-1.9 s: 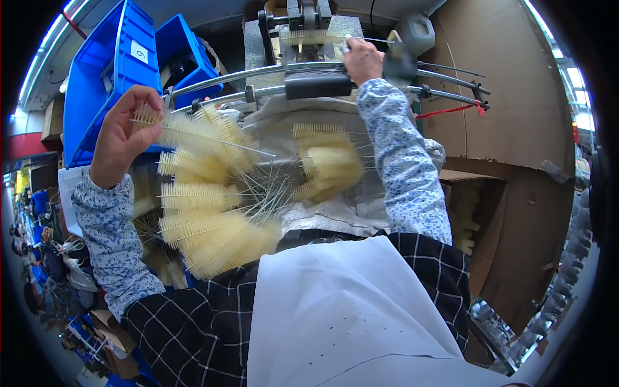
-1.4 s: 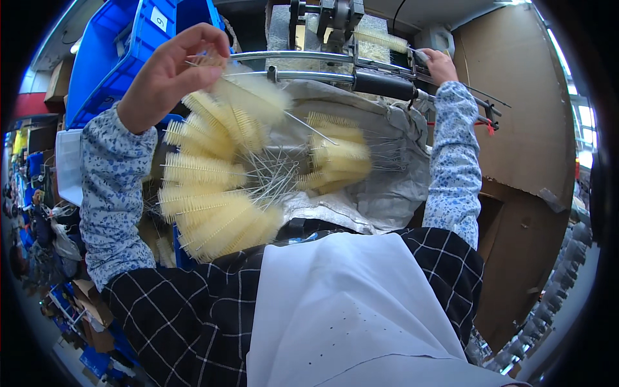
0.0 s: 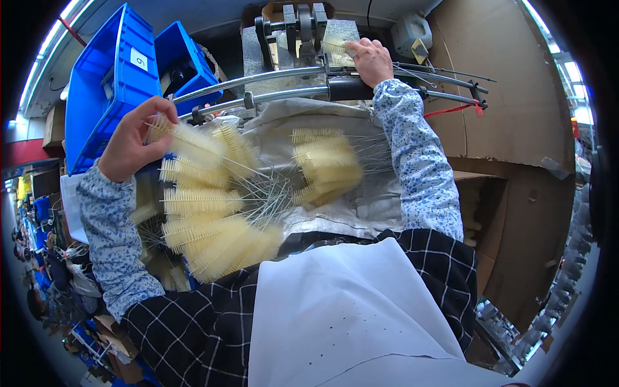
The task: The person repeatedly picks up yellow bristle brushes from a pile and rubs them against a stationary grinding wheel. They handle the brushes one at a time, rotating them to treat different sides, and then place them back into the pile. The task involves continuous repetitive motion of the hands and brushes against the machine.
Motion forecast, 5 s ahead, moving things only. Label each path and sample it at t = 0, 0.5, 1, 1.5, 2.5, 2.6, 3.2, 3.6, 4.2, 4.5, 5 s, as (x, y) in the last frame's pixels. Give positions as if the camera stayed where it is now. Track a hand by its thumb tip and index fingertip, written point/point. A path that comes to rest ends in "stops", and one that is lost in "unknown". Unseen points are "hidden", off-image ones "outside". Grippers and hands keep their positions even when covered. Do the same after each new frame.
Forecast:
yellow bristle brush: (343, 46) (342, 43) (349, 42) (319, 41) (354, 41) (355, 41) hidden hidden hidden hidden hidden
yellow bristle brush: (195, 144) (200, 149) (192, 150) (186, 151) (198, 139) (206, 130) (295, 110) (348, 48) (345, 47) (344, 47) (345, 42)
yellow bristle brush: hidden hidden hidden hidden hidden hidden hidden hidden (197, 165) (197, 168) (210, 155)
sliding carriage with black grip: (356, 88) (356, 88) (358, 89) (325, 88) (365, 86) (366, 86) (361, 88) stops
left hand: (168, 143)/(174, 122) (174, 151)/(179, 125) (165, 153)/(169, 129) (161, 154)/(163, 129) (162, 138)/(164, 111) (172, 128)/(176, 103) (285, 114)/(286, 85) (193, 160)/(190, 134) (184, 168)/(183, 143) (179, 171)/(184, 145) (172, 160)/(188, 140)
right hand: (353, 53)/(346, 44) (352, 48)/(340, 41) (376, 54)/(382, 40) (351, 53)/(350, 43) (383, 51)/(382, 42) (392, 44)/(391, 38) (311, 124)/(299, 111) (364, 54)/(354, 46) (360, 52)/(349, 45) (359, 52)/(350, 44) (354, 45)/(342, 38)

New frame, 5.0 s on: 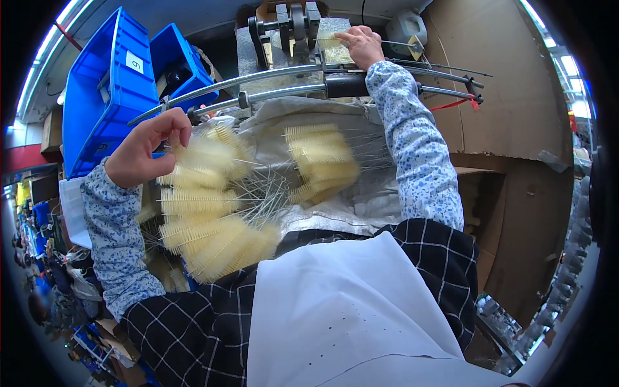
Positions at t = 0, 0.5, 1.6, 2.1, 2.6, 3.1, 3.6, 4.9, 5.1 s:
yellow bristle brush: (339, 40) (345, 39) (312, 41) (351, 38) hidden hidden hidden hidden hidden
yellow bristle brush: (205, 155) (189, 151) (197, 146) (206, 137) (295, 105) (349, 44) (341, 42) (289, 43) (279, 44)
yellow bristle brush: hidden hidden hidden hidden hidden hidden hidden (162, 199) (190, 179)
sliding carriage with black grip: (354, 85) (354, 85) (316, 88) (361, 84) (358, 85) (358, 85) (358, 85) (293, 91) (278, 93)
left hand: (167, 161)/(183, 140) (149, 163)/(155, 137) (153, 156)/(159, 124) (155, 141)/(165, 109) (273, 111)/(282, 85) outside outside (134, 218)/(123, 188) (161, 195)/(153, 164)
right hand: (347, 43)/(335, 36) (371, 51)/(375, 39) (347, 52)/(344, 45) (389, 43)/(389, 37) (308, 125)/(296, 101) (356, 50)/(349, 42) (350, 45)/(339, 39) (324, 52)/(323, 46) (313, 53)/(313, 43)

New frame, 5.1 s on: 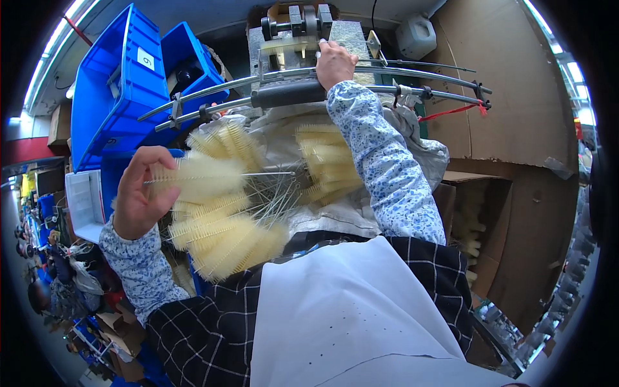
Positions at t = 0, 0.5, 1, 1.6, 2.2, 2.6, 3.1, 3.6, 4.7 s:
yellow bristle brush: (290, 45) (357, 42) (372, 54) (328, 118) stops
yellow bristle brush: (201, 177) (217, 169) (265, 153) (353, 51) (349, 47) (347, 41) (348, 41) (296, 44) (372, 43)
yellow bristle brush: hidden hidden hidden hidden (209, 229) (215, 193) (198, 185) (196, 187) (241, 176)
sliding carriage with black grip: (288, 94) (364, 87) (363, 88) (363, 88) (363, 88) (363, 88) (356, 89) (297, 94) (362, 88)
left hand: (173, 191)/(166, 162) (171, 198)/(163, 180) (220, 172)/(216, 154) (199, 222)/(194, 201) (195, 241)/(197, 215) (186, 207)/(178, 178) (175, 213)/(161, 176) (176, 219)/(162, 180) (193, 193)/(195, 178)
right hand: (323, 56)/(324, 45) (387, 53)/(386, 43) (416, 71)/(407, 63) (366, 58)/(358, 49) (358, 52)/(350, 43) (356, 45)/(346, 34) (378, 54)/(380, 42) (329, 54)/(329, 49) (413, 56)/(406, 49)

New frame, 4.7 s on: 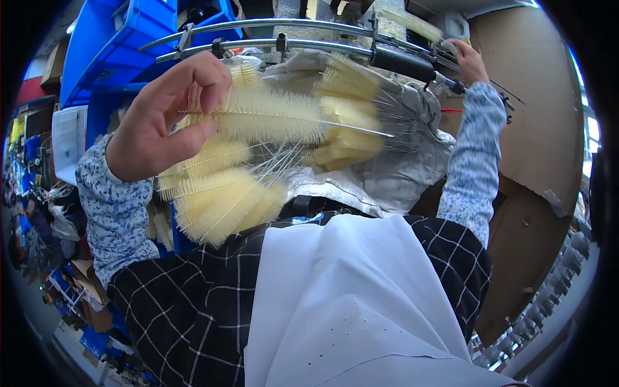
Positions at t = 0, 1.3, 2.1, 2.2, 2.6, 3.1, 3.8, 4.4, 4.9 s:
yellow bristle brush: (414, 24) (349, 74) (349, 74) (349, 74) hidden hidden hidden hidden hidden
yellow bristle brush: (271, 115) (391, 18) (394, 16) (389, 14) (348, 3) (348, 2) (427, 32) hidden hidden
yellow bristle brush: hidden hidden (199, 128) (181, 128) (182, 123) (202, 112) (251, 122) (373, 43) (391, 19)
sliding carriage with black grip: (401, 63) (401, 63) (394, 62) (389, 61) (343, 49) (345, 49) (402, 62) stops
left hand: (197, 128)/(207, 105) (206, 182)/(218, 153) (156, 144)/(158, 115) (146, 144)/(142, 111) (145, 135)/(140, 100) (170, 120)/(172, 88) (205, 114)/(216, 83) (223, 194)/(239, 139) (188, 199)/(198, 179)
right hand: (454, 50)/(449, 42) (406, 28)/(399, 18) (421, 36)/(427, 27) (418, 35)/(422, 24) (379, 24)/(381, 16) (383, 26)/(385, 17) (459, 65)/(454, 56) (396, 65)/(388, 48) (406, 30)/(400, 18)

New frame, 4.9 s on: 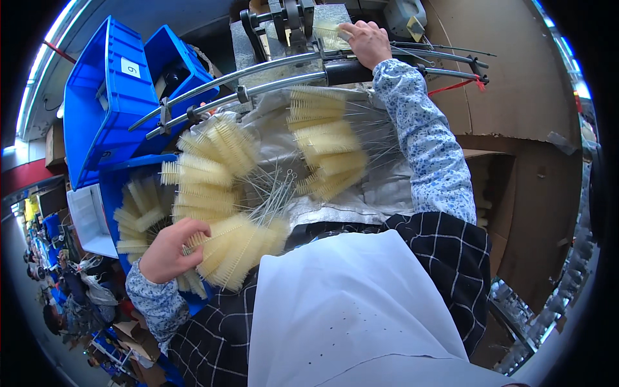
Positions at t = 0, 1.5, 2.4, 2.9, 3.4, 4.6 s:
yellow bristle brush: (334, 31) (273, 36) (352, 26) hidden hidden hidden
yellow bristle brush: (219, 235) (172, 212) (215, 199) (290, 177) (340, 30) (341, 25)
sliding carriage with black grip: (353, 72) (276, 83) (364, 70) (359, 71) stops
left hand: (200, 251)/(205, 232) (136, 230)/(116, 213) (167, 217)/(160, 187) (261, 193)/(267, 153) (232, 287)/(229, 239) (157, 264)/(140, 240)
right hand: (351, 36)/(341, 26) (309, 41)/(309, 32) (392, 27)/(388, 22) (315, 179)/(296, 163) (358, 36)/(350, 28) (372, 34)/(374, 22)

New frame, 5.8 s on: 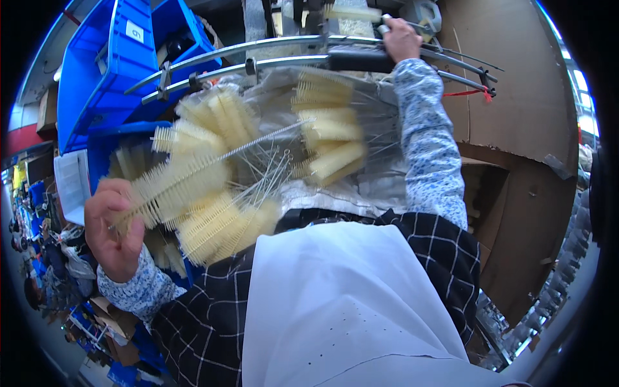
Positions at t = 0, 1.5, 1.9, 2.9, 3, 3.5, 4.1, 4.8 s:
yellow bristle brush: (179, 184) (352, 20) (351, 18) (347, 14) (339, 13) (284, 14) (346, 11) hidden
yellow bristle brush: hidden (210, 223) (204, 212) (152, 198) (151, 200) (166, 192) (150, 178) hidden
sliding carriage with black grip: (360, 61) (365, 61) (365, 61) (354, 62) (345, 62) (279, 64) (338, 57) (339, 46)
left hand: (139, 227)/(122, 203) (195, 247)/(195, 211) (181, 230)/(182, 209) (114, 211)/(101, 184) (113, 214)/(100, 187) (130, 207)/(114, 177) (117, 167)/(107, 141) (183, 84)/(179, 61)
right hand: (384, 27)/(384, 20) (369, 27)/(362, 16) (368, 27)/(361, 16) (378, 28)/(381, 16) (371, 28)/(373, 17) (320, 23)/(320, 19) (374, 31)/(373, 27) (356, 59)/(357, 42)

